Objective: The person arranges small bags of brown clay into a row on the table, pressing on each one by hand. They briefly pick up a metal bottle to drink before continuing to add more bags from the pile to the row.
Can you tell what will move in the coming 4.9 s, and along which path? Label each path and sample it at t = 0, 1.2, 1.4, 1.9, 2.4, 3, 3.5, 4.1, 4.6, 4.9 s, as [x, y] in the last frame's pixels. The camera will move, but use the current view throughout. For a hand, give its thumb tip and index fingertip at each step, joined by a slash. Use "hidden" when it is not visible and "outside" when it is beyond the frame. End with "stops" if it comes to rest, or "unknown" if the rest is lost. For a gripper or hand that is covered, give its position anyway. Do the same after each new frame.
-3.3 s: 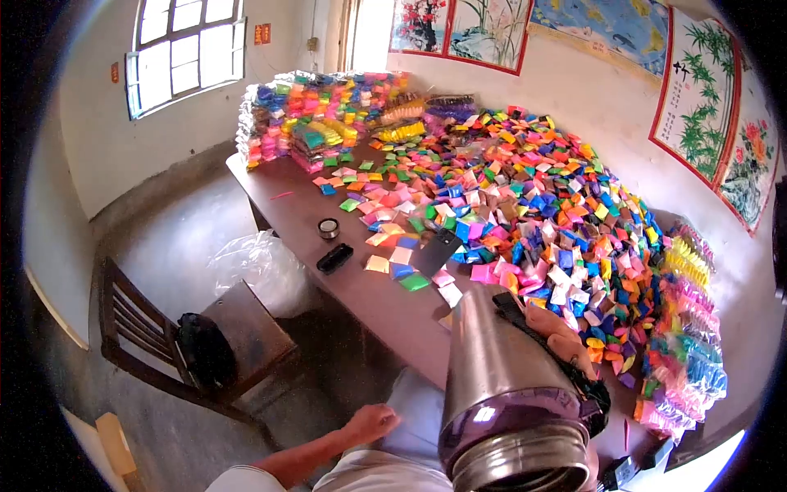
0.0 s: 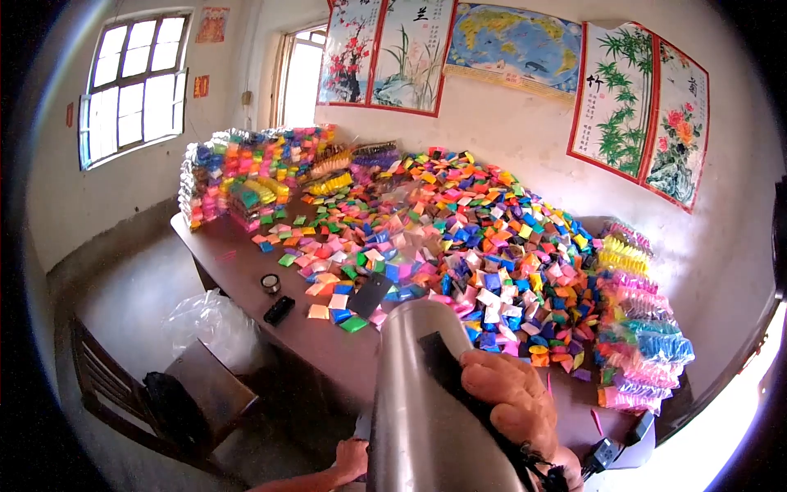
steel thermos bottle: [437, 406] [344, 302] [341, 299] [340, 310] stops
small bag of brown clay: hidden hidden hidden hidden [436, 241] [433, 245] [433, 243] [455, 348] [480, 389] [480, 397]
left hand: [375, 448]/[370, 449] [372, 439]/[366, 445] [373, 439]/[365, 445] [431, 411]/[417, 415] [420, 369]/[410, 373] [421, 367]/[414, 368] [418, 366]/[412, 368] [416, 369]/[406, 378] [466, 403]/[462, 406] [469, 407]/[467, 408]
right hand: [485, 468]/[487, 391] [331, 321]/[358, 298] [330, 321]/[361, 295] [432, 322]/[435, 312] [445, 263]/[445, 256] [439, 249]/[441, 242] [430, 249]/[437, 246] [453, 358]/[458, 351] [479, 401]/[485, 388] [476, 404]/[472, 401]

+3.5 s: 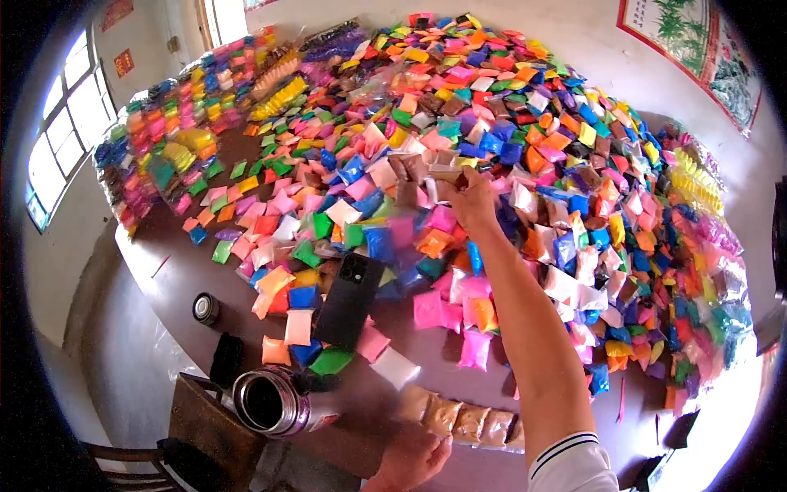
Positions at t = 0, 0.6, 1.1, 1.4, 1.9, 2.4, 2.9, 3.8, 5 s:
small bag of brown clay: [446, 177] [513, 445] [538, 474] [534, 478] [536, 478] [531, 477] [529, 475] [580, 457] [566, 439]
left hand: [449, 437]/[440, 439] [447, 452]/[432, 462] [523, 486]/[515, 479] [526, 491]/[522, 485] outside/[521, 486] outside/[518, 486] outside/[518, 489] outside outside
right hand: [442, 188]/[454, 179] [508, 446]/[517, 428] [540, 486]/[552, 467] [535, 484]/[530, 474] [537, 479]/[525, 479] [535, 485]/[520, 484] [532, 488]/[519, 487] [585, 464]/[578, 459] [583, 435]/[585, 434]

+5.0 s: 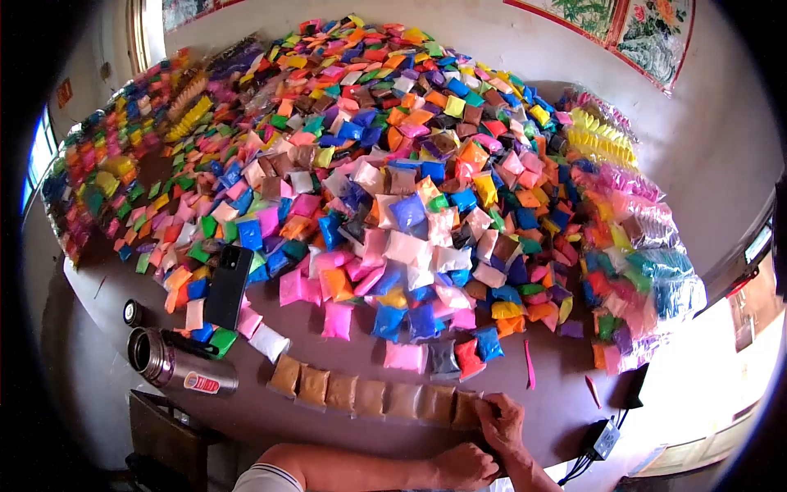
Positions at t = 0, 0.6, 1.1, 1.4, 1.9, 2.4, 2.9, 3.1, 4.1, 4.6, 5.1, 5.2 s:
small bag of brown clay: hidden hidden hidden hidden hidden hidden hidden hidden [504, 284] [513, 424] [502, 441] [502, 442]
left hand: [496, 479]/[483, 473] [480, 485]/[467, 483] [485, 491]/[470, 488] [483, 489]/[469, 486] [483, 481]/[471, 478] [486, 480]/[478, 476] [480, 480]/[472, 476] [479, 478]/[472, 475] [487, 477]/[474, 476] [495, 452]/[487, 457] [507, 462]/[503, 452] [506, 462]/[504, 452]
right hand: [479, 404]/[483, 403] [403, 327]/[424, 267] [337, 261]/[337, 212] [305, 239]/[320, 196] [360, 228]/[363, 205] [451, 219]/[456, 202] [370, 205]/[373, 191] [434, 169]/[436, 161] [519, 283]/[508, 281] [528, 420]/[528, 398] [504, 438]/[498, 432] [506, 437]/[498, 432]

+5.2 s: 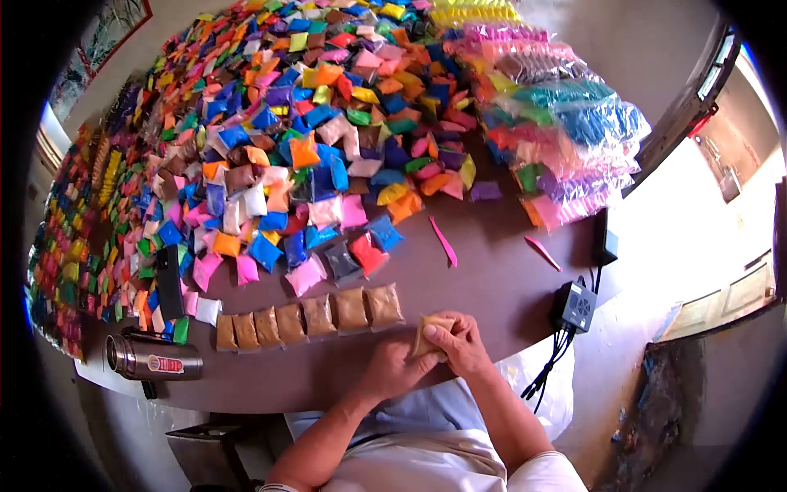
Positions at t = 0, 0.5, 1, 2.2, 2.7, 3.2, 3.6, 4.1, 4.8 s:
small bag of brown clay: [432, 335] [430, 329] [429, 329] [438, 335] [423, 297] stops
small bag of brown clay: hidden hidden hidden hidden hidden hidden hidden [360, 174] [440, 326]
left hand: [437, 356]/[434, 345] [431, 351]/[426, 346] [424, 348]/[425, 344] [439, 356]/[431, 353] [438, 358]/[425, 363] [435, 361]/[431, 359] [434, 360]/[432, 352] [431, 359]/[421, 360] [429, 361]/[424, 362]
right hand: [428, 327]/[422, 323] [426, 327]/[415, 330] [429, 319]/[421, 322] [437, 328]/[428, 325] [420, 300]/[430, 284] [414, 297]/[416, 286] [372, 204]/[367, 194] [371, 178]/[369, 175] [441, 322]/[436, 318]

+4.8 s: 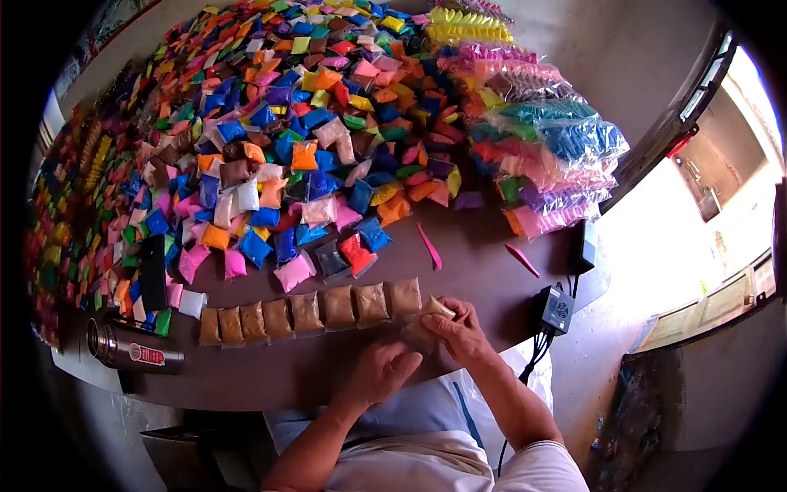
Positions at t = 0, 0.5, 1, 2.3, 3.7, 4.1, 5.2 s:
small bag of brown clay: [428, 322] [424, 340] [423, 338] [415, 338] [436, 290] [422, 290] [422, 290]
pink plastic clay knife: [429, 246] [429, 246] [429, 246] [429, 246] [429, 246] [424, 237] [454, 218]
right hand: [430, 317]/[423, 315] [428, 324]/[411, 330] [419, 336]/[405, 334] [415, 333]/[405, 325] [446, 287]/[453, 284] [434, 253]/[441, 251] [400, 232]/[402, 221]

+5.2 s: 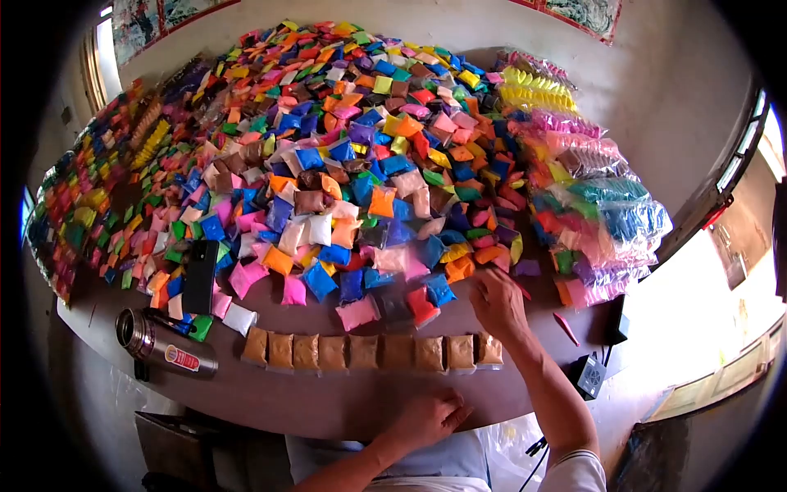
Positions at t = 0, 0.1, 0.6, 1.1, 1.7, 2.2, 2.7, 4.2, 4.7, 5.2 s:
small bag of brown clay: hidden hidden hidden hidden [473, 219] [484, 382] [483, 397] [477, 394] stops
right hand: [470, 293]/[473, 284] [458, 257]/[462, 244] [403, 212]/[396, 197] [425, 173]/[431, 160] [489, 210]/[472, 212] [483, 382]/[476, 377] [480, 407]/[472, 395] [475, 397]/[465, 391] [477, 398]/[465, 389] [484, 400]/[470, 391]

